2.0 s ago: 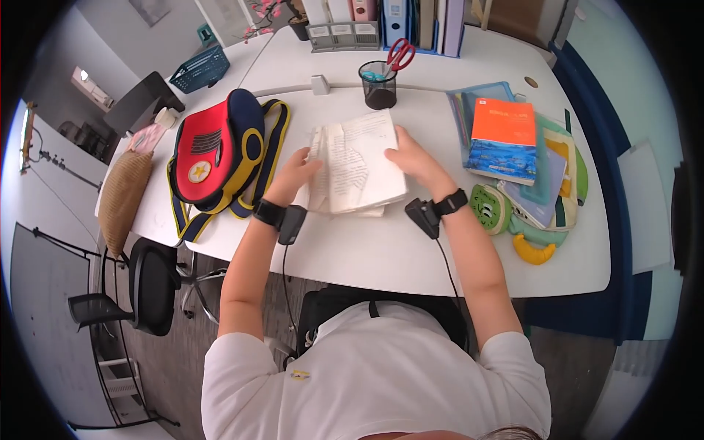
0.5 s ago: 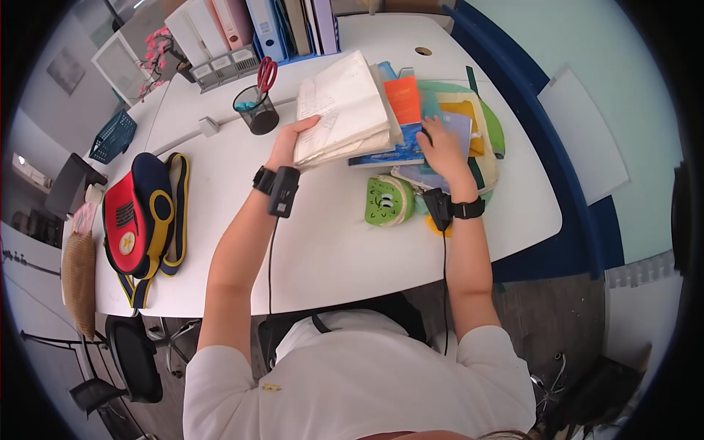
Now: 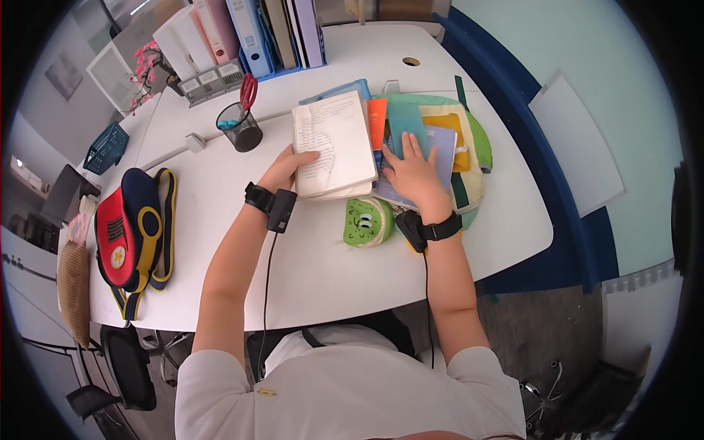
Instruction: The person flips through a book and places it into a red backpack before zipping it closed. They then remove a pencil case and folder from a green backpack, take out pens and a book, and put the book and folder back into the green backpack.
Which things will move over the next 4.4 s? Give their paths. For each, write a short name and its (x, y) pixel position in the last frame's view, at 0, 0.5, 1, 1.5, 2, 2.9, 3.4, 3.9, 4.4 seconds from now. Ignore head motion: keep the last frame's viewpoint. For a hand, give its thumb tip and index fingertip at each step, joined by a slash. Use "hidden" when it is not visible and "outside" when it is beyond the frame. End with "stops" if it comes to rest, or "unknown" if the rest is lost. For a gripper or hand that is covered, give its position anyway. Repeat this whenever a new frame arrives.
worn white paper booklet: (333, 146) (332, 146) (336, 133) (334, 135) (334, 135) (336, 133) (317, 144) stops
red and navy backpack: (128, 231) (128, 231) (128, 231) (128, 231) (128, 231) (128, 231) (127, 231) (142, 224) (173, 209)
translucent teal pencil case: (406, 126) (415, 138) (423, 145) (417, 149) (397, 145) (391, 146) (392, 141) (353, 162) (353, 162)
lavender spiral notebook: (424, 165) (424, 165) (410, 171) (411, 171) (404, 167) (404, 173) (405, 172) (371, 196) (371, 196)
left hand: (319, 153)/(319, 142) (324, 215)/(304, 154) (322, 190)/(309, 137) (323, 196)/(303, 144) (322, 196)/(302, 146) (327, 194)/(304, 146) (138, 263)/(119, 236) (131, 228)/(127, 224) (165, 204)/(162, 194)
right hand: (387, 171)/(386, 147) (425, 180)/(440, 142) (424, 160)/(450, 148) (431, 156)/(447, 145) (421, 156)/(448, 125) (410, 162)/(430, 142) (418, 164)/(435, 143) (328, 158)/(337, 143) (309, 163)/(333, 147)

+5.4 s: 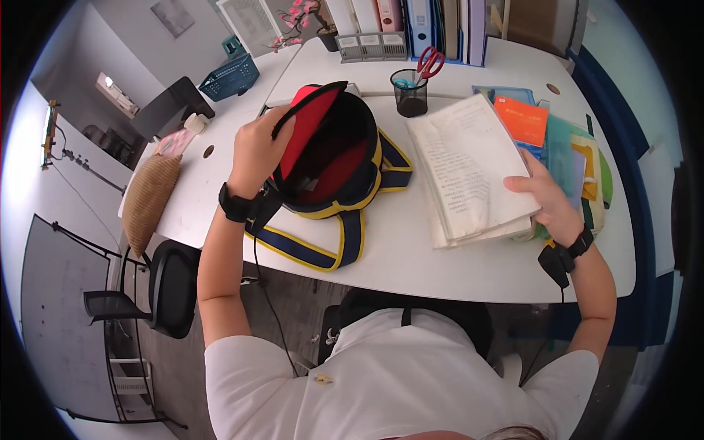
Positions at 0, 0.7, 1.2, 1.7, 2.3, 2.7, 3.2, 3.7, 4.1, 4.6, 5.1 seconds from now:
worn white paper booklet: (473, 170) (327, 173) hidden hidden hidden hidden hidden hidden hidden hidden hidden
red and navy backpack: (324, 148) (325, 149) (313, 159) (313, 159) (324, 156) (322, 155) (319, 150) (309, 169) (303, 175) (296, 167) (272, 153)
left hand: (293, 121)/(291, 109) (313, 134)/(318, 119) (255, 168)/(257, 158) (265, 203)/(259, 202) (255, 185)/(260, 173) (255, 181)/(260, 171) (310, 193)/(308, 176) (323, 232)/(317, 226) (314, 240)/(308, 234) (290, 220)/(308, 187) (272, 197)/(277, 168)
right hand: (508, 180)/(500, 149) (338, 146)/(328, 129) (340, 144)/(330, 130) (377, 158)/(372, 153) (276, 196)/(277, 188) (289, 225)/(296, 219) (372, 183)/(367, 168) (374, 146)/(380, 143) (319, 110)/(323, 108) (467, 144)/(476, 122) (511, 167)/(538, 139)

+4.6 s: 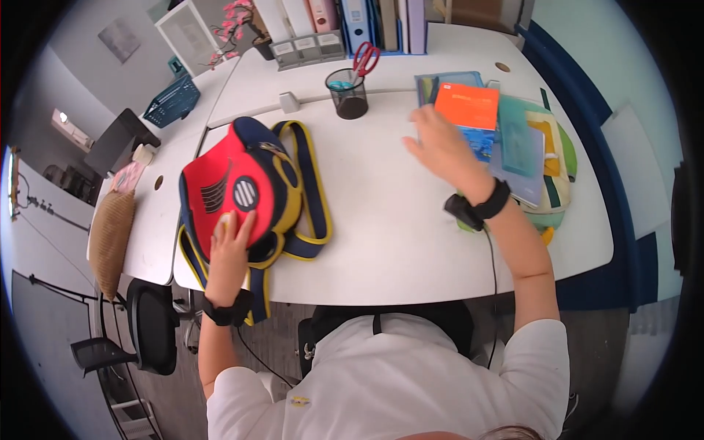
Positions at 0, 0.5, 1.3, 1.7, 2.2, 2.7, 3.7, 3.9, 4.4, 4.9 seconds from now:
red and navy backpack: (236, 192) (213, 181) stops
orange and blue book: (466, 119) (461, 120) (514, 128) (566, 147) (556, 143) (545, 149) (522, 151) (531, 144) (537, 122) (534, 125)
translucent teal pencil case: (517, 136) (517, 136) (517, 136) (518, 131) (515, 126) (500, 109) (518, 147) (528, 136) (540, 115) (538, 120)
lavender spiral notebook: (517, 166) (517, 166) (517, 166) (517, 166) (517, 166) (517, 166) (516, 185) (527, 180) (516, 123) (514, 135)
translucent blue zip folder: (442, 96) (442, 96) (442, 96) (442, 96) (442, 96) (442, 96) (442, 96) (442, 96) (444, 108) (464, 117)
left hand: (239, 248)/(250, 212) (219, 227)/(219, 195) (471, 138)/(476, 138) (525, 164)/(499, 148) (528, 160)/(501, 155) (491, 116)/(492, 123) (514, 164)/(502, 157) (524, 157)/(513, 147) (435, 111)/(411, 103) (449, 126)/(443, 114)
right hand: (409, 142)/(417, 117) (463, 156)/(489, 122) (544, 140)/(537, 121) (585, 164)/(589, 145) (578, 165)/(579, 146) (566, 168)/(567, 147) (536, 149)/(532, 152) (553, 148)/(544, 142) (561, 146)/(554, 134) (559, 150)/(559, 129)

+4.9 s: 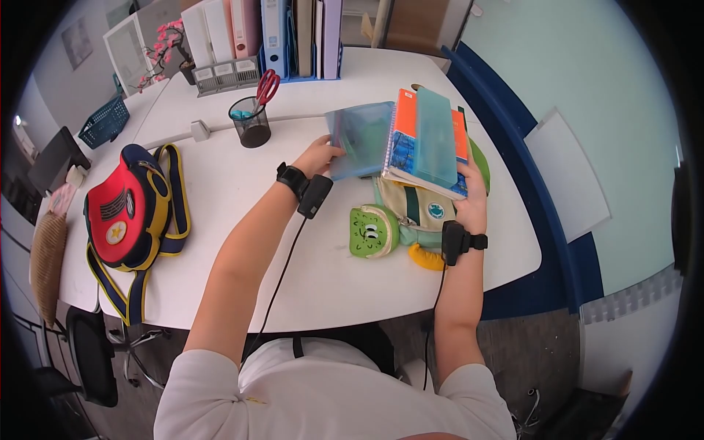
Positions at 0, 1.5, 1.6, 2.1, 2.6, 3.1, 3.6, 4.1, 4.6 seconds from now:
orange and blue book: (429, 142) (397, 140) (395, 134) (399, 136) (450, 130) (475, 127) (498, 222) (457, 234) hidden
translucent teal pencil case: (436, 136) (387, 134) (384, 129) (396, 129) (457, 129) (494, 134) (524, 226) (462, 226) hidden
lavender spiral notebook: (404, 154) (397, 175) (398, 169) (415, 151) (429, 136) (465, 132) (487, 234) (447, 267) hidden
translucent blue zip folder: (366, 140) (403, 173) (405, 166) (393, 175) (429, 154) (458, 144) (476, 245) (448, 275) hidden
green, cream and yellow backpack: (424, 189) (424, 189) (424, 189) (424, 189) (424, 189) (421, 181) (446, 196) (467, 211) (451, 225)
green kiwi-face pouch: (373, 232) (373, 232) (373, 232) (373, 232) (373, 232) (373, 232) (417, 163) (415, 171) (402, 226)
left hand: (344, 151)/(341, 138) (377, 141)/(377, 146) (376, 135)/(379, 142) (401, 150)/(376, 123) (403, 174)/(400, 164) (412, 206)/(409, 197) (430, 131)/(423, 124) (448, 137)/(433, 126) (443, 192)/(435, 182)
right hand: (456, 164)/(459, 143) (460, 147)/(434, 144) (462, 147)/(431, 135) (416, 154)/(407, 144) (471, 154)/(464, 146) (507, 168)/(498, 155) (532, 278)/(520, 249) (479, 259)/(469, 238) (441, 183)/(443, 170)

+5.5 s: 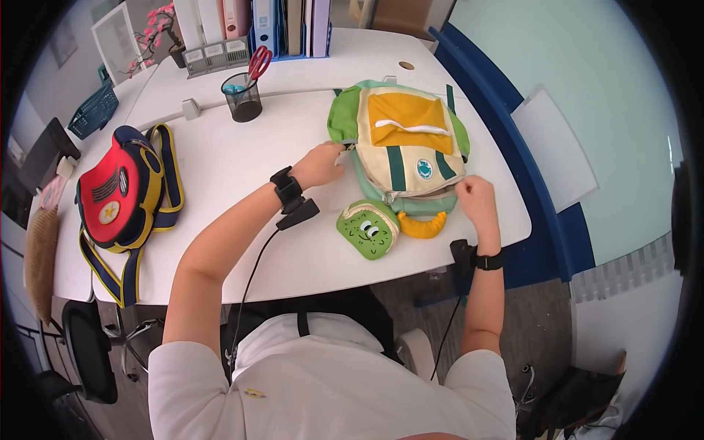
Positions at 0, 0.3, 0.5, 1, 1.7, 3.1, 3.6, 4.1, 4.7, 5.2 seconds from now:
green kiwi-face pouch: (367, 229) (367, 229) (367, 229) (356, 220) (419, 151) stops
left hand: (339, 164)/(344, 150) (356, 152)/(354, 146) (351, 156)/(350, 154) (352, 179)/(350, 177) (390, 207)/(385, 205) (424, 198)/(427, 191) (416, 198)/(421, 191) (304, 123)/(308, 120) (250, 91)/(244, 88) (251, 85)/(236, 81)
right hand: (459, 182)/(462, 186) (458, 177)/(454, 165) (463, 179)/(460, 164) (388, 224)/(380, 219) (393, 185)/(383, 189) (455, 196)/(451, 195) (463, 156)/(463, 150) (467, 158)/(460, 147) (359, 153)/(360, 141) (364, 160)/(364, 153)

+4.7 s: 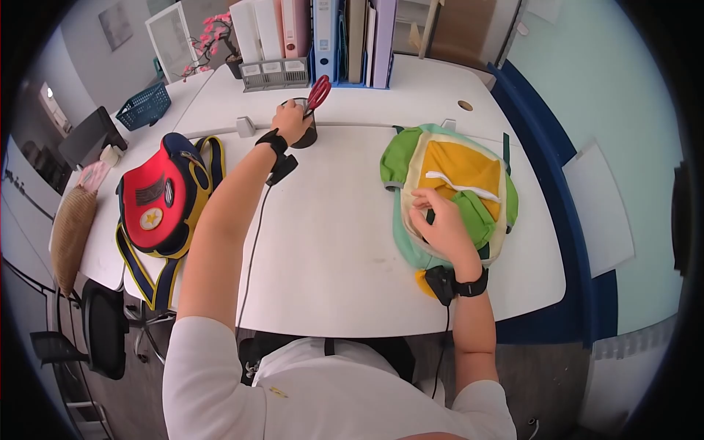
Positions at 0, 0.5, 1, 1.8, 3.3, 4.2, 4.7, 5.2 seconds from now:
green, cream and yellow backpack: (452, 195) (452, 195) (452, 195) (452, 195) (452, 195) (452, 195) (452, 195) (427, 199)
green kiwi-face pouch: (473, 218) (473, 218) (473, 218) (473, 218) (473, 218) (473, 218) (473, 218) (447, 228)
red-handled scissors: (316, 97) (312, 96) (305, 94) (275, 100) (287, 108) (271, 99) stops
left hand: (308, 120)/(301, 115) (309, 115)/(294, 108) (293, 91)/(287, 97) (267, 93)/(269, 95) (259, 85)/(252, 74) (274, 87)/(261, 94) (384, 179)/(375, 173) (391, 212)/(373, 224)
right hand: (414, 212)/(416, 198) (418, 219)/(419, 211) (418, 220)/(419, 212) (417, 222)/(418, 214) (417, 222)/(417, 215) (416, 223)/(416, 216) (480, 194)/(483, 178) (476, 199)/(485, 192)

